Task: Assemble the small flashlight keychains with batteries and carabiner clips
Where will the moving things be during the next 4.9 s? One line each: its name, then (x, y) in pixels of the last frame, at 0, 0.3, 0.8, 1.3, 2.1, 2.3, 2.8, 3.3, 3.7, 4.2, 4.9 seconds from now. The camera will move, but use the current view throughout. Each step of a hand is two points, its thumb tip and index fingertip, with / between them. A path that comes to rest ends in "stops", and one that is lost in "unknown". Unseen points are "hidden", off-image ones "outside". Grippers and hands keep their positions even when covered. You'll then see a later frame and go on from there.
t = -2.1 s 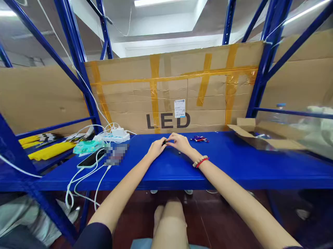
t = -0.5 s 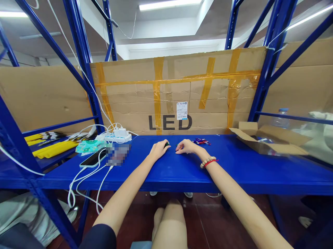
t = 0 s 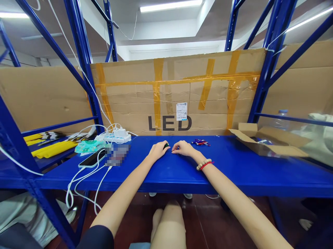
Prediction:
right hand: (173, 152)/(172, 151) (172, 143)/(171, 143) (169, 145)/(169, 145) (169, 142)/(169, 143) (177, 150)/(177, 148) (176, 149)/(176, 147) (176, 146)/(174, 141) (175, 137)/(172, 136) (178, 136)/(175, 137) (173, 145)/(173, 146) (174, 146)/(174, 146)

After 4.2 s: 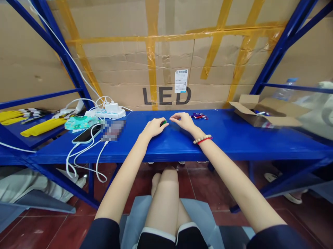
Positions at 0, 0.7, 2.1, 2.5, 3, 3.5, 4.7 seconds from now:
small green flashlight: (163, 122) (163, 124) (169, 128) (171, 131) (170, 128) (167, 128) (169, 134)
left hand: (168, 123)/(166, 124) (166, 124)/(163, 125) (170, 130)/(171, 132) (172, 133)/(170, 135) (171, 129)/(174, 129) (170, 129)/(172, 130) (171, 135)/(170, 135)
right hand: (170, 119)/(170, 120) (171, 120)/(171, 120) (171, 128)/(171, 129) (171, 131)/(173, 132) (170, 128)/(171, 131) (170, 128)/(171, 127) (172, 134)/(173, 133)

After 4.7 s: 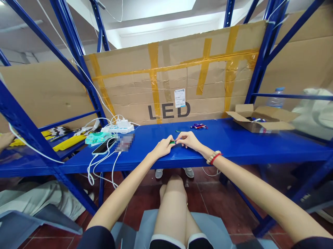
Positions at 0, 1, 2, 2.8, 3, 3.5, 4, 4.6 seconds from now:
small green flashlight: (172, 142) (172, 138) (168, 133) stops
left hand: (174, 143)/(174, 144) (174, 139)/(175, 139) (169, 132)/(169, 136) (168, 129)/(168, 130) (167, 129)/(167, 130) (167, 130)/(167, 131) stops
right hand: (175, 142)/(176, 141) (174, 137)/(174, 138) (175, 133)/(176, 134) (170, 133)/(169, 129) (169, 135)/(170, 136) (168, 136)/(167, 135) (169, 136)/(170, 137) (169, 137)/(169, 139)

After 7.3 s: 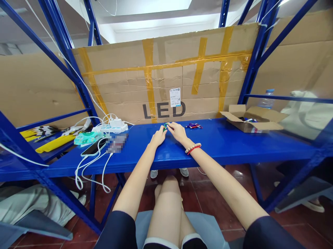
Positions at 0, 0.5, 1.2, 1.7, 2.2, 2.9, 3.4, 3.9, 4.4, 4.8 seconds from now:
green carabiner clip: (166, 125) (166, 126) (165, 133) (165, 132) hidden hidden hidden hidden hidden hidden
left hand: (166, 130)/(167, 129) (166, 130)/(167, 131) (161, 134)/(161, 134) (161, 135)/(163, 133) (162, 132)/(164, 129) (163, 129)/(165, 130) (164, 128)/(165, 127) (160, 125)/(163, 128) (159, 123)/(163, 128) (157, 123)/(163, 127)
right hand: (168, 126)/(166, 125) (168, 127)/(166, 127) (180, 130)/(183, 125) (190, 128)/(192, 124) (163, 134)/(164, 135) (165, 131)/(164, 134) (165, 129)/(168, 136) (165, 133)/(167, 137) stops

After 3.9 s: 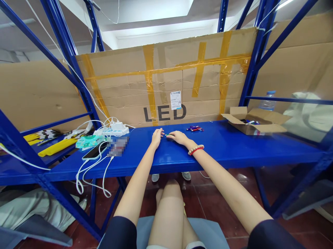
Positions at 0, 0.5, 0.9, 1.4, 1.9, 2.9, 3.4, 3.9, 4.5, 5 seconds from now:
small green flashlight: (170, 136) (169, 135) (171, 134) (170, 132) (171, 134) (171, 133) (173, 129) (167, 132) (162, 133) (161, 133)
left hand: (161, 128)/(164, 131) (160, 126)/(164, 131) (158, 126)/(164, 130) (157, 127)/(163, 130) (158, 126)/(162, 130) (158, 127)/(162, 129) (155, 126)/(157, 125) (161, 128)/(162, 129) (158, 129)/(161, 132) (169, 131)/(165, 136)
right hand: (166, 136)/(168, 140) (165, 135)/(167, 140) (164, 134)/(166, 139) (166, 133)/(167, 137) (165, 135)/(165, 137) (166, 135)/(164, 134) (167, 128)/(165, 130) (167, 133)/(164, 133) (169, 134)/(166, 130) (172, 128)/(169, 126)

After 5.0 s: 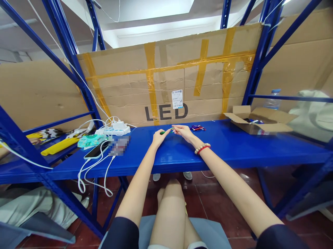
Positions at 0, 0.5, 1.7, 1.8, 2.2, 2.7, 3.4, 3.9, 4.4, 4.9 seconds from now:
small green flashlight: (163, 132) hidden (166, 131) (166, 131) (169, 133) (166, 132) (169, 133) (166, 131) (168, 137) (166, 136)
green carabiner clip: (172, 129) (169, 131) (169, 129) (170, 128) (170, 127) (175, 136) stops
right hand: (173, 127)/(171, 126) (168, 134)/(166, 133) (169, 132)/(169, 135) (170, 131)/(169, 134) (172, 128)/(169, 128) (171, 127)/(171, 131) (171, 129)/(171, 129) (179, 131)/(179, 131) (180, 134)/(178, 134) (173, 133)/(173, 134)

